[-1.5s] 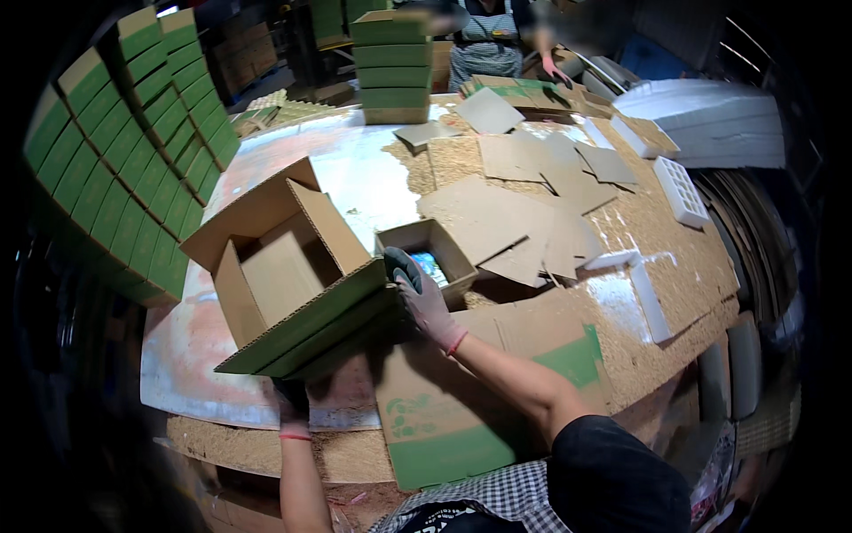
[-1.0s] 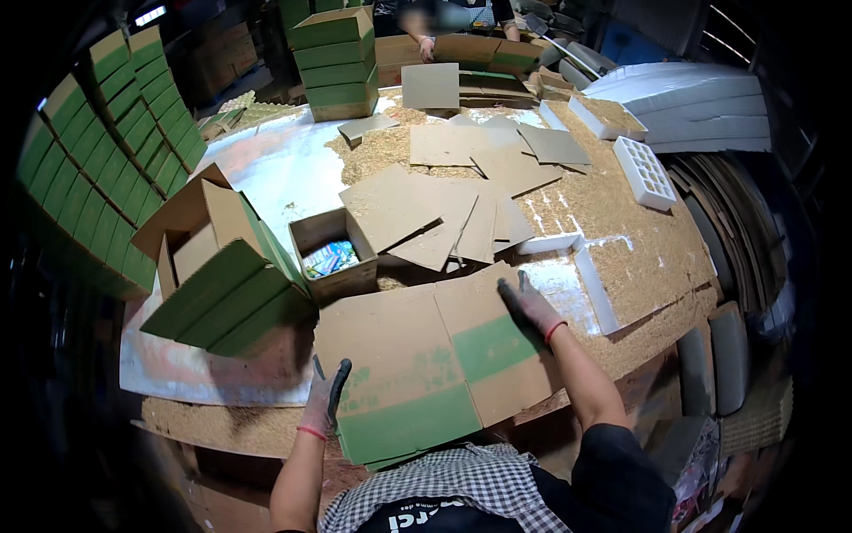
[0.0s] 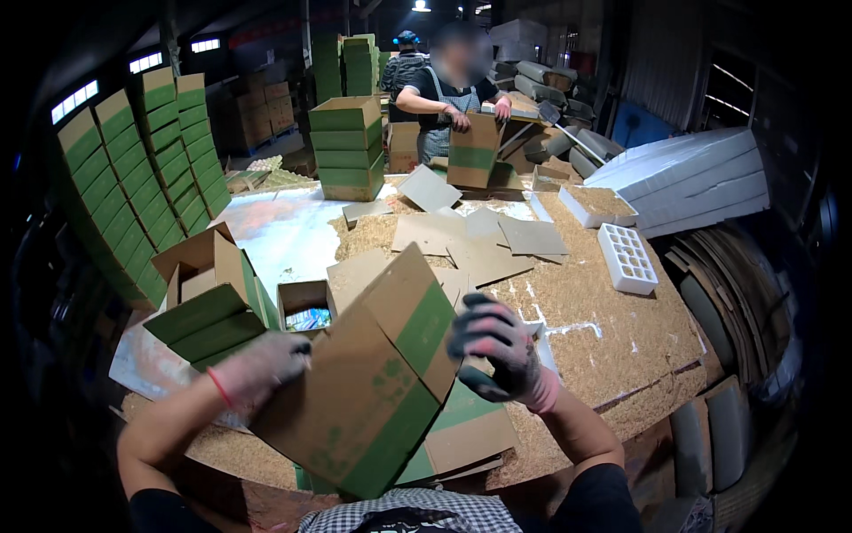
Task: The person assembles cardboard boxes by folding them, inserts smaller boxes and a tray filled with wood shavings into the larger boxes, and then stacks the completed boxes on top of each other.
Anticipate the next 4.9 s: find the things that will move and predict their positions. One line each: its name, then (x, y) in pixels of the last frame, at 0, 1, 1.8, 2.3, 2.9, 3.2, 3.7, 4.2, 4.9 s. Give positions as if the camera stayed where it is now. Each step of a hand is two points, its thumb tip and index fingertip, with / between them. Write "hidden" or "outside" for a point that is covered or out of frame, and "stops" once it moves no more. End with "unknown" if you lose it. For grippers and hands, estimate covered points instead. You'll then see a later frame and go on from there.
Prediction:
green and brown cardboard box: (366, 373) (428, 386) (397, 351) (417, 379) (409, 372) (363, 410) (378, 379) (360, 359) (336, 386)
white foam tray of wood shavings: (583, 353) (583, 353) (583, 353) (585, 377) (557, 332) (478, 345) (388, 400) (364, 407) hidden
cardboard liner sheet: (357, 277) (357, 277) (357, 277) (357, 277) (357, 277) (357, 277) (357, 277) (394, 282) (360, 396)
left hand: (311, 371)/(305, 361) (473, 441)/(502, 412) (316, 366)/(323, 338) (317, 364)/(322, 341) (320, 357)/(330, 332) (352, 347)/(368, 306) (303, 374)/(319, 339) (284, 391)/(285, 369) (277, 363)/(274, 324)
right hand: (457, 368)/(461, 348) (450, 274)/(462, 231) (389, 387)/(412, 350) (596, 405)/(617, 415) (616, 366)/(604, 354) (546, 315)/(545, 284) (436, 386)/(435, 377) (403, 305)/(432, 271) (405, 433)/(378, 438)

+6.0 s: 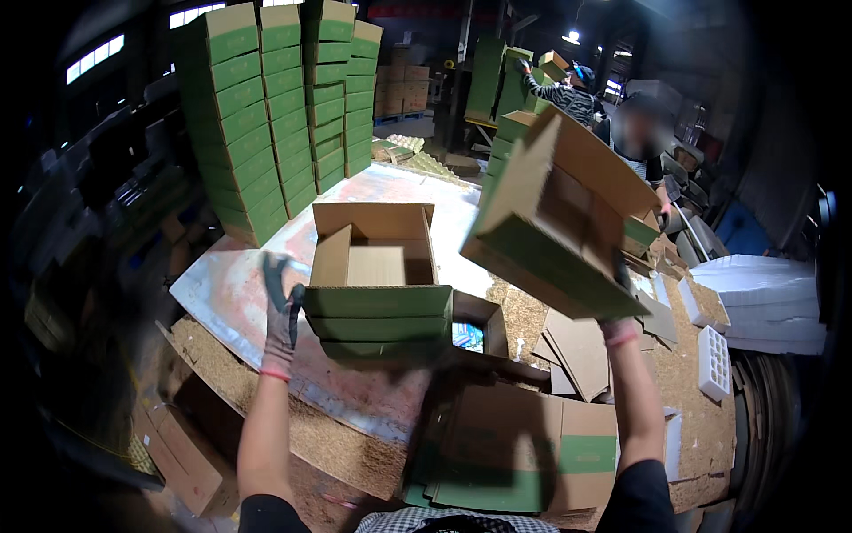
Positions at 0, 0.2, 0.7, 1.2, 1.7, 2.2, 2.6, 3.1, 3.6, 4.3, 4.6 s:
green and brown cardboard box: (559, 213) (434, 229) (377, 242) (368, 222) stops
green and brown cardboard box: (519, 450) (519, 450) (519, 450) (517, 452) (584, 412) (595, 411) (557, 428) (539, 434) (511, 434) (525, 429) (541, 426)
white foam tray of wood shavings: (702, 443) (702, 443) (702, 443) (702, 443) (702, 443) (702, 443) (702, 443) (702, 443) (702, 443) (678, 442) (692, 442)
left hand: (302, 285)/(274, 255) (302, 300)/(293, 264) (299, 296)/(311, 286) (349, 378)/(355, 374) (507, 413)/(503, 381) (513, 357)/(504, 342) (582, 484)/(609, 463) (541, 430)/(551, 360) (444, 408)/(450, 390) (509, 401)/(499, 388) (532, 412)/(525, 385)
right hand: (618, 262)/(608, 248) (496, 234)/(484, 231) (437, 302)/(438, 286) (610, 402)/(627, 396) (648, 386)/(654, 360) (656, 447)/(652, 441) (612, 322)/(632, 290) (595, 455)/(600, 435) (493, 479)/(492, 462) (673, 462)/(676, 480) (689, 460)/(690, 472)

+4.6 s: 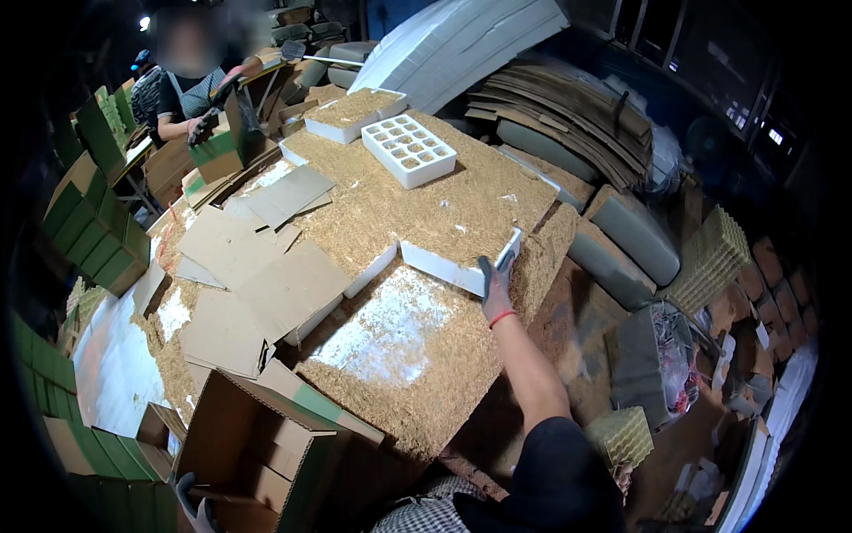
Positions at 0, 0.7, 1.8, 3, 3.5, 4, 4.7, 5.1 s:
green and brown cardboard box: (253, 460) (246, 466) hidden hidden (239, 481) (237, 478) (228, 477) (226, 469)
white foam tray of wood shavings: (462, 240) (235, 444) hidden hidden (251, 478) (244, 483) hidden hidden
cardboard liner sheet: (290, 289) (290, 289) (290, 289) (290, 289) (290, 289) (226, 263) (242, 480) (247, 467)
left hand: (205, 493)/(188, 472) (192, 458)/(167, 415) (168, 481)/(157, 468) (176, 446)/(166, 431) (192, 523)/(178, 501) (191, 499)/(183, 479) (215, 516)/(199, 492) (244, 499)/(199, 477)
right hand: (482, 258)/(506, 254) (272, 417)/(263, 352) (545, 254)/(564, 248) (677, 328)/(667, 322) (335, 316)/(331, 294) (256, 279)/(224, 260) (262, 438)/(233, 420) (270, 424)/(269, 401)

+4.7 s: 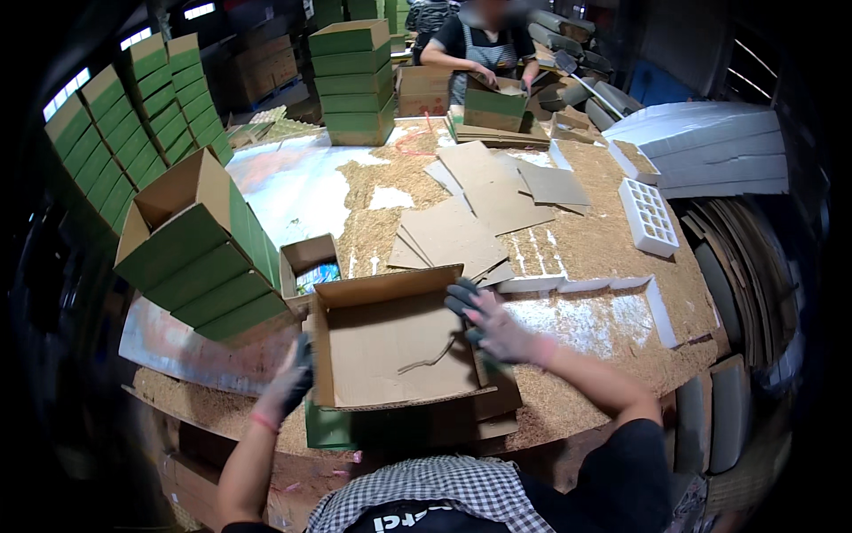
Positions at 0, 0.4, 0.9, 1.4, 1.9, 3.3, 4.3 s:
green and brown cardboard box: (397, 340) (384, 333) (210, 148) (155, 193) stops
green and brown cardboard box: hidden hidden (375, 370) (375, 370) (393, 301) (412, 358) (388, 350)
left hand: (316, 358)/(313, 330) (364, 366)/(327, 319) (158, 288)/(155, 273) (161, 323)/(152, 316) (289, 311)/(228, 281) (407, 365)/(397, 288) (313, 342)/(305, 317)
right hand: (460, 333)/(450, 303) (451, 330)/(453, 314) (290, 125)/(280, 129) (456, 211)/(467, 196) (513, 267)/(516, 237) (471, 323)/(474, 289) (578, 283)/(595, 294)

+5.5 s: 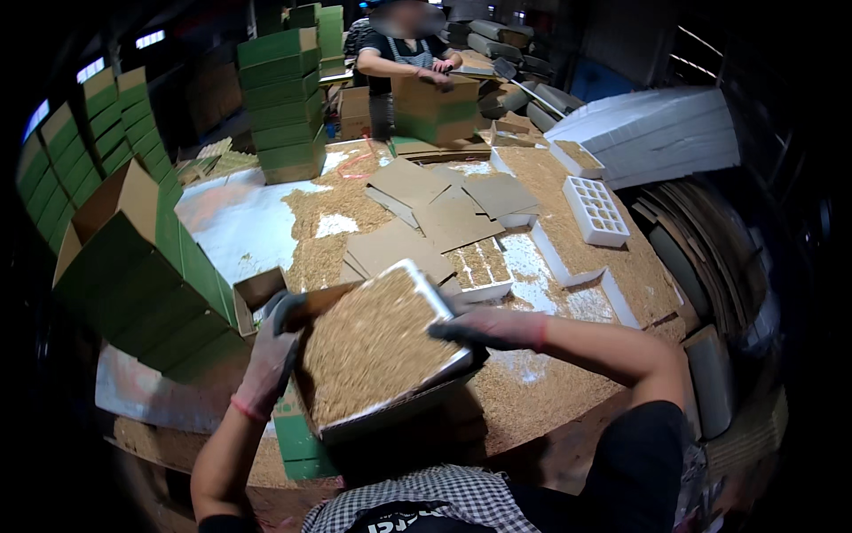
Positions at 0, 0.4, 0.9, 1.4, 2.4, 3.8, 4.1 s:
green and brown cardboard box: (379, 366) (314, 382) (329, 383) (335, 370) (285, 115) (88, 205) (88, 205)
green and brown cardboard box: hidden hidden hidden hidden (346, 396) (352, 315) (366, 345)
white foam tray of wood shavings: (379, 346) (336, 376) (337, 380) hidden hidden hidden hidden
cardboard liner sheet: (399, 251) (399, 251) (454, 199) (327, 382) hidden hidden hidden
cardboard liner sheet: hidden hidden (461, 210) (522, 275) stops
left hand: (294, 338)/(303, 305) (245, 377)/(245, 348) (255, 374)/(253, 348) (237, 372)/(226, 343) (91, 313)/(80, 292) (266, 367)/(234, 314) (308, 369)/(303, 330)
right hand: (432, 338)/(431, 314) (363, 309)/(368, 278) (471, 192)/(476, 181) (384, 394)/(362, 392) (340, 137)/(327, 135) (458, 274)/(460, 243) (413, 293)/(427, 241)

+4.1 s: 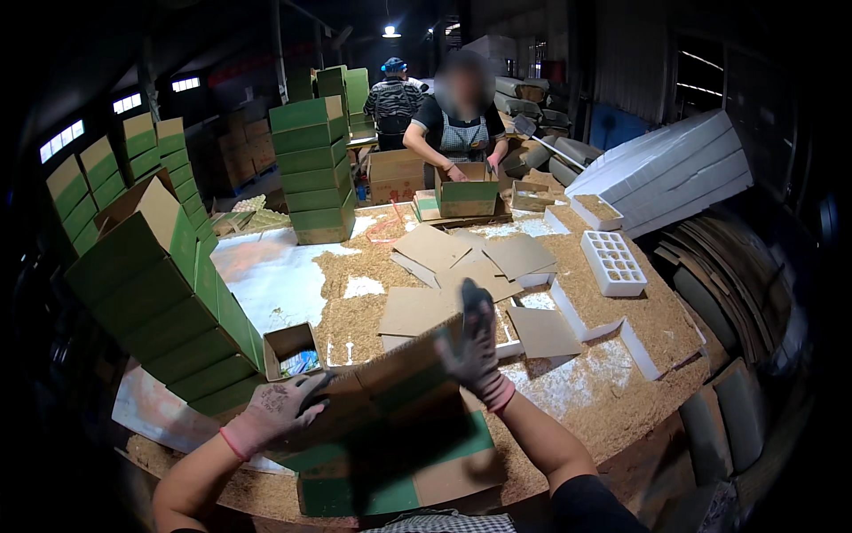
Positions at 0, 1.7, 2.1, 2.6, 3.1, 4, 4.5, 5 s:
green and brown cardboard box: (386, 393) (393, 435) (371, 441) (368, 437) (381, 404) (360, 418) stops
white foam tray of wood shavings: (495, 329) (495, 329) (495, 334) (564, 382) (499, 353) (373, 426) (373, 426) hidden
cardboard liner sheet: (543, 332) (543, 332) (543, 332) (543, 332) (538, 336) (528, 344) (458, 317) (349, 422)
left hand: (329, 409)/(328, 375) (300, 410)/(299, 382) (289, 430)/(287, 395) (292, 415)/(291, 406) (314, 381)/(322, 354) (267, 362)/(263, 341) (378, 320)/(381, 263) (341, 472)/(359, 452)
right hand: (431, 348)/(444, 301) (326, 500)/(328, 483) (500, 343)/(498, 362) (600, 381)/(604, 375) (573, 353)/(565, 329) (491, 359)/(515, 332) (511, 335)/(501, 316) (390, 440)/(361, 414)

